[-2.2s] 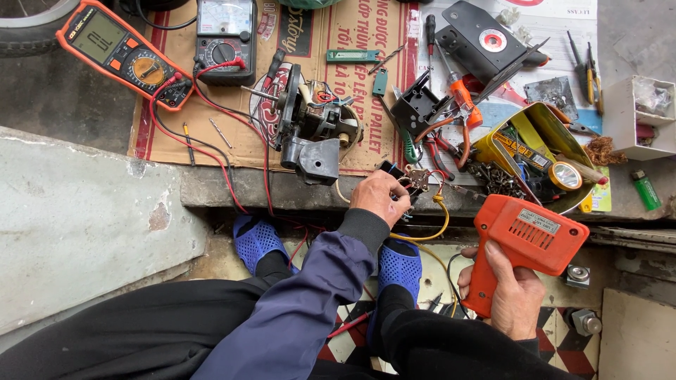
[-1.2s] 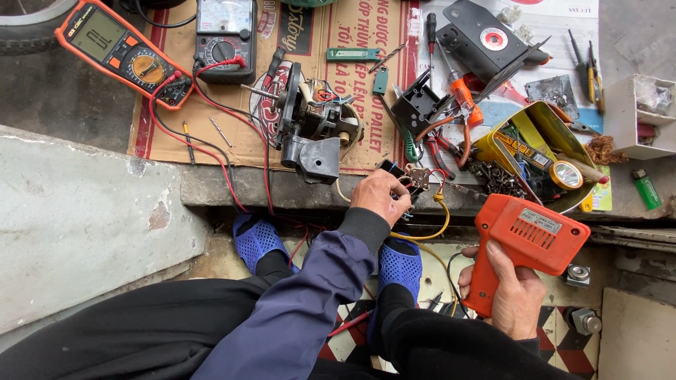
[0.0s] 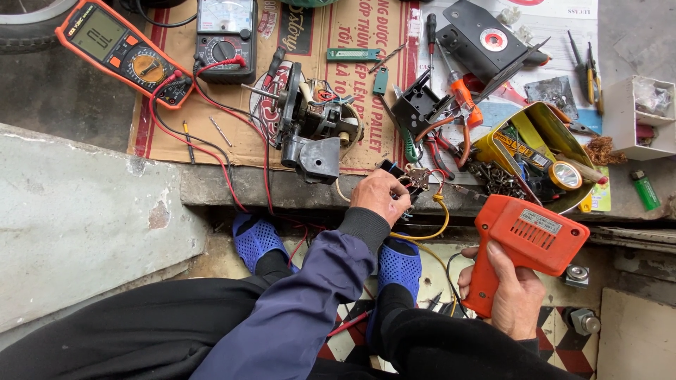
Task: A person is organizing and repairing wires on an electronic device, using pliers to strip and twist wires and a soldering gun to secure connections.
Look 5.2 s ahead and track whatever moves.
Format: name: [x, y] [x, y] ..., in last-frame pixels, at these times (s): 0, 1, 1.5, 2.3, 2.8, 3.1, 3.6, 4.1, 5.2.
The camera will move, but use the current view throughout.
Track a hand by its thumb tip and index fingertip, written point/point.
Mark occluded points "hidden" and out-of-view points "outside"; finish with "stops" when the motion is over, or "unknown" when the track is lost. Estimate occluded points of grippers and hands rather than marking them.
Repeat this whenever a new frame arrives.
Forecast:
orange soldering gun: [521, 241] [529, 235] [542, 153] [542, 145] stops
left hand: [402, 197]/[400, 199] [406, 202]/[405, 203] [405, 203]/[402, 203] [405, 196]/[404, 195] [405, 194]/[404, 191] [409, 197]/[406, 192] [399, 190]/[406, 183] [396, 185]/[398, 173] [415, 191]/[410, 188]
right hand: [495, 248]/[494, 237] [514, 242]/[500, 237] [544, 147]/[520, 163] [453, 211]/[456, 202] [440, 191]/[443, 183] [440, 191]/[444, 183] [444, 194]/[455, 181] [416, 199]/[415, 185] [425, 201]/[424, 192]

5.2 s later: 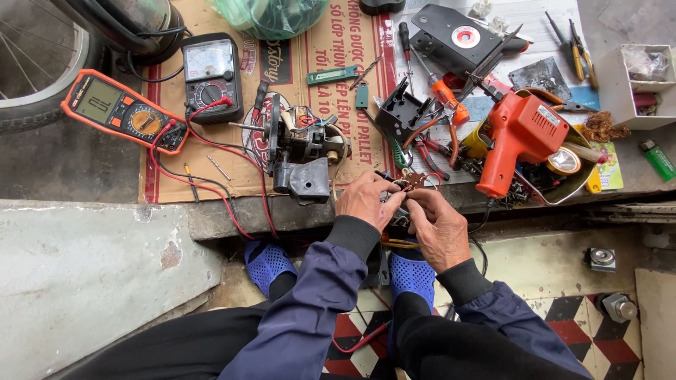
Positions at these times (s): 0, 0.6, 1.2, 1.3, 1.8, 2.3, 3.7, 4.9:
brown switch board with wires: [413, 183] [410, 178] [408, 178] [408, 178] [407, 181] [407, 183] [392, 191] [391, 177]
left hand: [401, 196]/[397, 195] [396, 187]/[393, 190] [390, 184]/[390, 186] [392, 185]/[391, 186] [384, 190]/[386, 186] [386, 194]/[389, 190] [381, 197]/[380, 194] [371, 179]/[373, 176]
right hand: [411, 205]/[409, 197] [425, 192]/[441, 174] [409, 197]/[432, 162] [411, 195]/[432, 162] [411, 198]/[433, 162] [410, 208]/[432, 167] [405, 224]/[403, 213] [429, 214]/[430, 201]

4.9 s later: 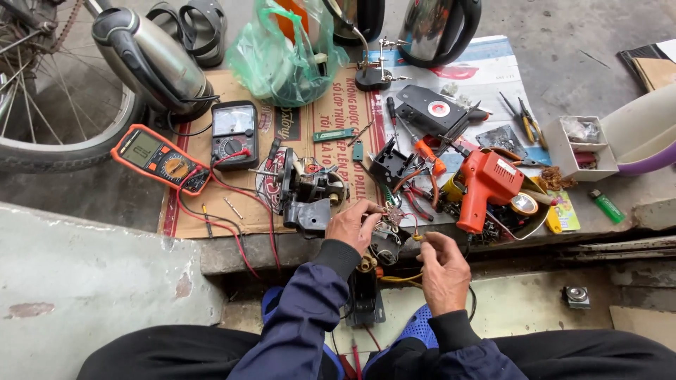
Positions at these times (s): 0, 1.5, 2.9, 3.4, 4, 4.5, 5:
orange soldering gun: [487, 183] [491, 177] [466, 272] [451, 268] [444, 265] stops
brown switch board with wires: [392, 215] [391, 222] [401, 232] [394, 229] stops
left hand: [375, 217]/[377, 214] [381, 230]/[380, 228] [384, 233]/[384, 232] [380, 235]/[380, 231] [379, 235]/[379, 232] stops
right hand: [425, 247]/[426, 237] [478, 188]/[471, 200] [434, 290]/[438, 286] [422, 287]/[427, 283] [416, 286]/[422, 278] [416, 286]/[421, 282] [417, 286]/[424, 276]

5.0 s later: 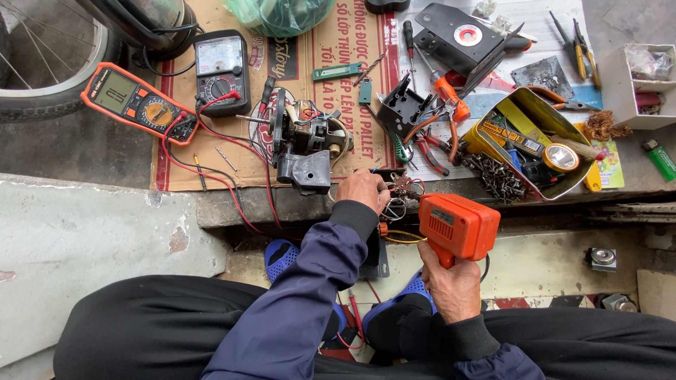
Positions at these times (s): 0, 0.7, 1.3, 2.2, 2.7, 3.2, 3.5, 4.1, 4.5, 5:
orange soldering gun: [455, 228] [457, 229] [458, 229] [458, 231] [458, 232] [457, 230] [457, 230] [459, 230] [498, 230] [591, 169]
right hand: [422, 250]/[431, 239] [423, 249]/[431, 241] [424, 249]/[431, 242] [424, 252]/[429, 247] [423, 252]/[431, 244] [423, 251]/[431, 244] [423, 251]/[431, 245] [424, 249]/[427, 248] [458, 240]/[457, 239] [568, 165]/[556, 181]

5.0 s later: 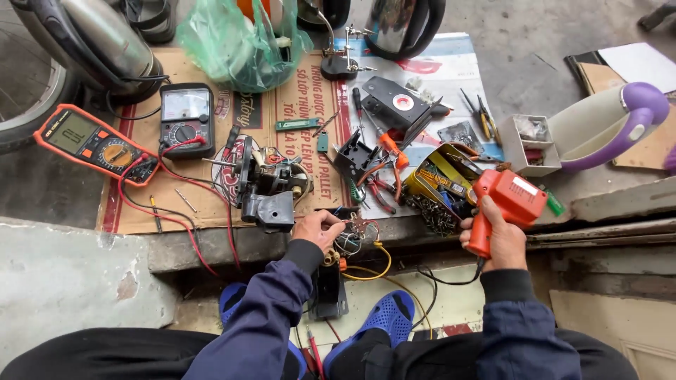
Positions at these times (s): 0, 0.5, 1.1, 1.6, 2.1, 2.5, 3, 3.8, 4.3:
orange soldering gun: [504, 203] [487, 192] stops
red and black pliers: [379, 192] [379, 192] [379, 181] [391, 195] [437, 235] [377, 270] [352, 252] [353, 249] [348, 254]
right hand: [487, 200]/[481, 213] [456, 184]/[470, 215] [383, 194]/[390, 176] [385, 186]/[398, 188] [475, 239]/[463, 218] [365, 273]/[351, 287] [352, 256]/[337, 268] [350, 249]/[337, 263] [344, 251]/[334, 267]

